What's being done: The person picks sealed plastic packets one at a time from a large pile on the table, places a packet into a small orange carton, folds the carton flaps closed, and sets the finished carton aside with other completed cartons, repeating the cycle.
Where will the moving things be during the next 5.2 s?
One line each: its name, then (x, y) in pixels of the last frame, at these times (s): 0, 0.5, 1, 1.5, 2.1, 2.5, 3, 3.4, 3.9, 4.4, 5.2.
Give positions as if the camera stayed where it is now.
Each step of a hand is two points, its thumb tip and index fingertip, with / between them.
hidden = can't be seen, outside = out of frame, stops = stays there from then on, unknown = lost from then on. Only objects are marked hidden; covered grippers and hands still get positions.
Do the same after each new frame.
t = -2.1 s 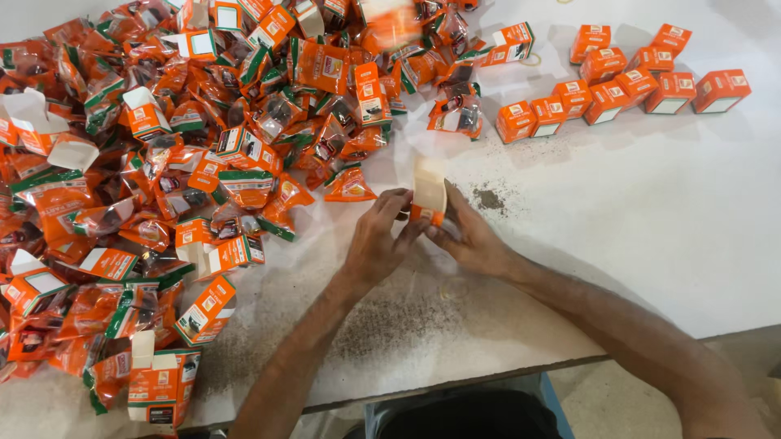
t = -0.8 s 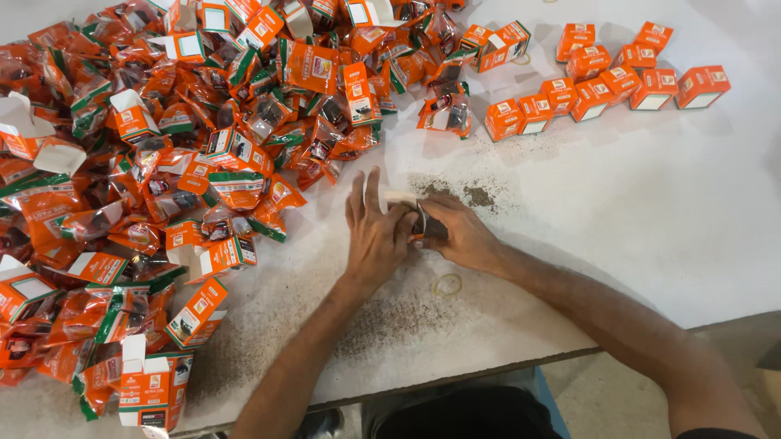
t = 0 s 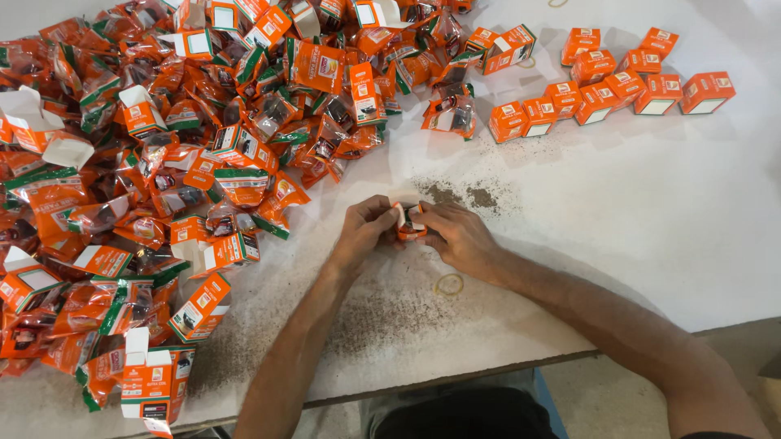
small orange carton: (410, 221) (418, 222) (412, 222) (534, 108) stops
small orange carton: (366, 95) (366, 95) (366, 95) (366, 95) (504, 124) (437, 188) (417, 207) (418, 209) (410, 210) (422, 214) (420, 212)
orange and green plastic packet: (450, 113) (450, 113) (450, 113) (450, 113) (453, 107) (389, 181) (421, 213) (415, 211) (411, 215) hidden hidden
left hand: (394, 210)/(400, 216) (408, 242)/(413, 216) (419, 251)/(405, 239) (387, 131)/(353, 106) (460, 146)/(469, 111) (389, 200)/(385, 182) (418, 237)/(413, 211) (412, 213)/(396, 190) (395, 207)/(406, 207) (413, 229)/(413, 211) (419, 244)/(413, 230)
right hand: (419, 243)/(413, 216) (426, 239)/(430, 212) (416, 246)/(414, 201) (499, 143)/(518, 96) (492, 151)/(525, 113) (440, 215)/(440, 182) (423, 241)/(416, 204) (425, 237)/(430, 189) (425, 234)/(413, 205) (424, 231)/(433, 199) (416, 243)/(415, 193)

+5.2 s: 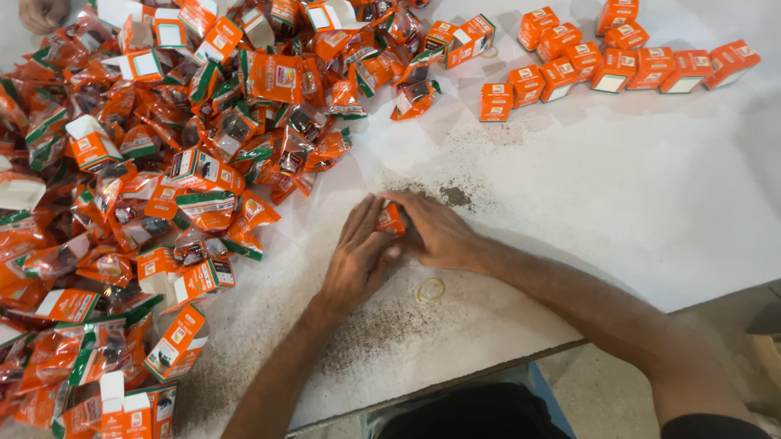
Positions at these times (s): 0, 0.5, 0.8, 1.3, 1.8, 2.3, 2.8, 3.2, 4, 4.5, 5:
small orange carton: (392, 218) (514, 69) (550, 48) stops
small orange carton: (471, 39) (471, 39) (452, 49) (395, 126) (479, 102) (410, 216) (413, 231) (409, 235) (400, 235) (406, 238) (432, 201)
orange and green plastic packet: (415, 99) (415, 99) (415, 99) (415, 99) (366, 165) (348, 209) (409, 243) (402, 239) (398, 238) hidden hidden
left hand: (397, 249)/(389, 235) (376, 235)/(365, 212) (387, 240)/(373, 211) (386, 233)/(369, 202) (389, 183)/(386, 152) (356, 217)/(334, 199) (403, 263)/(410, 241) (403, 236)/(386, 214) (402, 230)/(404, 227) (410, 251)/(404, 237) (405, 245)/(399, 229)
right hand: (396, 247)/(389, 197) (503, 86)/(521, 42) (439, 77)/(435, 23) (403, 149)/(396, 98) (519, 56)/(473, 85) (417, 239)/(406, 216) (431, 265)/(402, 222) (416, 266)/(406, 216) (418, 259)/(407, 229) (418, 255)/(425, 218) (446, 218)/(432, 201)

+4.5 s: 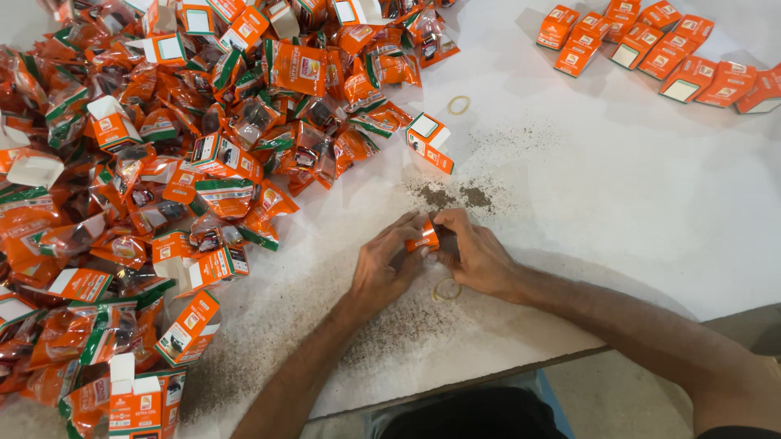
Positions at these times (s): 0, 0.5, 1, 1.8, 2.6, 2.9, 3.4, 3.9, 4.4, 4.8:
small orange carton: (423, 237) (450, 201) (633, 71) stops
small orange carton: (430, 143) (430, 143) (463, 158) (436, 207) (427, 210) (427, 209) (424, 214) (429, 217) (458, 174) (565, 69)
orange and green plastic packet: (381, 118) (381, 118) (381, 118) (396, 207) (422, 213) (426, 213) hidden hidden hidden hidden
left hand: (425, 250)/(419, 236) (421, 243)/(416, 227) (456, 165)/(468, 145) (410, 218)/(393, 204) (428, 212)/(404, 188) (426, 204)/(422, 204) (418, 209)/(418, 198) (431, 231)/(426, 217) (408, 209)/(406, 187) (375, 56)/outside
right hand: (431, 255)/(440, 219) (462, 219)/(450, 202) (488, 188)/(482, 128) (442, 234)/(446, 193) (433, 242)/(431, 194) (436, 239)/(438, 200) (438, 240)/(431, 213) (438, 236)/(446, 204) (466, 190)/(463, 163) (444, 200)/(456, 151)

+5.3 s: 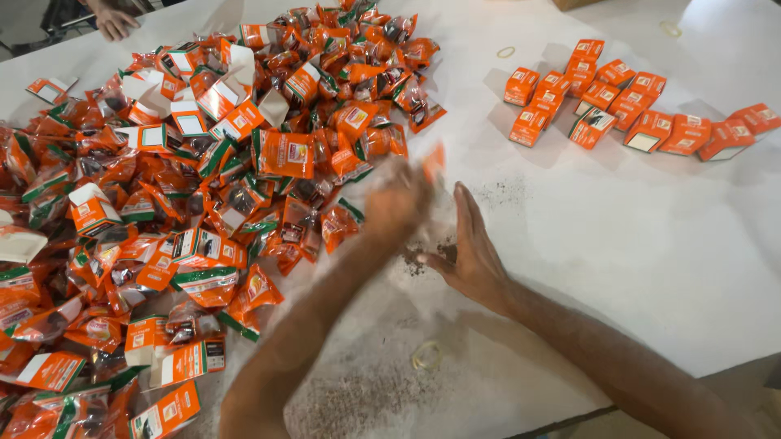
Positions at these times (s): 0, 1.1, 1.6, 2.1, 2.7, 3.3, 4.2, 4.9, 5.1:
small orange carton: (425, 171) (405, 263) (404, 276) (401, 277) (399, 280) (404, 288) (424, 250) (474, 194) (474, 194)
small orange carton: (166, 412) (166, 412) (166, 412) (166, 412) (166, 412) (166, 412) (166, 412) (400, 281) (396, 292)
orange and green plastic packet: (342, 222) (408, 270) (402, 272) (405, 277) (401, 276) hidden hidden hidden hidden
left hand: (428, 184)/(422, 158) (409, 279)/(406, 254) (398, 265)/(375, 236) (404, 294)/(395, 256) (390, 270)/(399, 259) (407, 292)/(407, 270) (354, 314)/(345, 295) (321, 279)/(285, 253) (276, 305)/(280, 272)
right hand: (425, 257)/(462, 195) (416, 297)/(413, 257) (413, 299)/(406, 258) (414, 298)/(407, 257) (417, 298)/(409, 270) (416, 295)/(424, 264) (443, 256)/(442, 223) (413, 306)/(409, 256) (407, 313)/(402, 267)

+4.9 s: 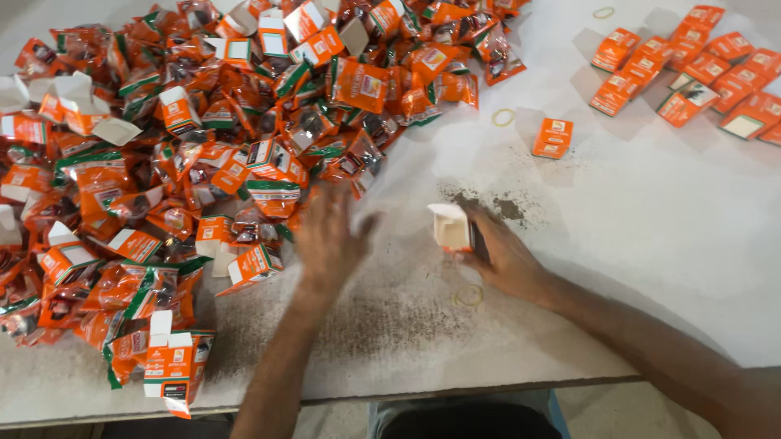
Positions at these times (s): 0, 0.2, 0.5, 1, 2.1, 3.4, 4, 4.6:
small orange carton: (453, 228) (448, 237) (452, 237) (456, 233) (455, 240) (578, 107) stops
small orange carton: (277, 162) (277, 162) (277, 162) (277, 162) (277, 162) (280, 149) (455, 224) (470, 233)
orange and green plastic packet: (304, 222) (303, 223) (421, 248) (452, 238) hidden hidden hidden hidden
orange and green plastic packet: (360, 162) (360, 162) (360, 162) (360, 162) (360, 162) (360, 162) (371, 164) (458, 230)
left hand: (375, 214)/(347, 181) (325, 235)/(334, 204) (415, 252)/(426, 235) (454, 255)/(453, 230) (447, 233)/(454, 224) (298, 152)/(268, 128) (396, 168)/(378, 151) (454, 251)/(453, 236)
right hand: (456, 259)/(460, 211) (449, 265)/(453, 219) (455, 264)/(457, 224) (453, 266)/(453, 222) (450, 262)/(466, 237) (457, 248)/(462, 205) (454, 250)/(467, 206) (459, 251)/(455, 218)

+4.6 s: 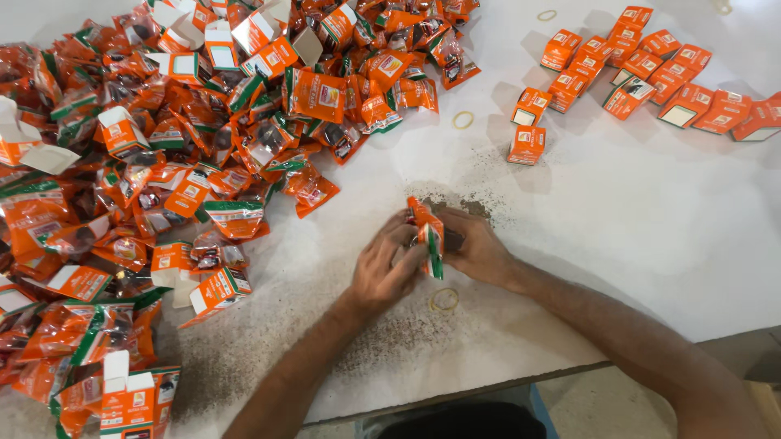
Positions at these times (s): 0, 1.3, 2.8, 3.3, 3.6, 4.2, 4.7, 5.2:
small orange carton: (527, 144) (527, 144) (538, 140) (576, 127) stops
small orange carton: (439, 237) (412, 229) (501, 143) (501, 129) stops
small orange carton: hidden (191, 173) (188, 165) (434, 235) (420, 230) (424, 225) (418, 227) (415, 229)
orange and green plastic packet: (427, 235) (410, 232) hidden hidden hidden hidden hidden hidden
orange and green plastic packet: (311, 189) (311, 189) (311, 189) (311, 189) (312, 184) (422, 234) stops
left hand: (424, 257)/(422, 242) (410, 237)/(416, 224) (233, 176)/(161, 161) (385, 235)/(403, 200) (308, 194)/(315, 179) (418, 251)/(422, 224) (412, 228)/(397, 216) (402, 223)/(408, 224)
right hand: (430, 256)/(423, 223) (430, 257)/(419, 224) (463, 197)/(490, 158) (431, 255)/(427, 212) (426, 255)/(425, 214) (428, 259)/(425, 222) (426, 257)/(429, 209) (424, 258)/(419, 230)

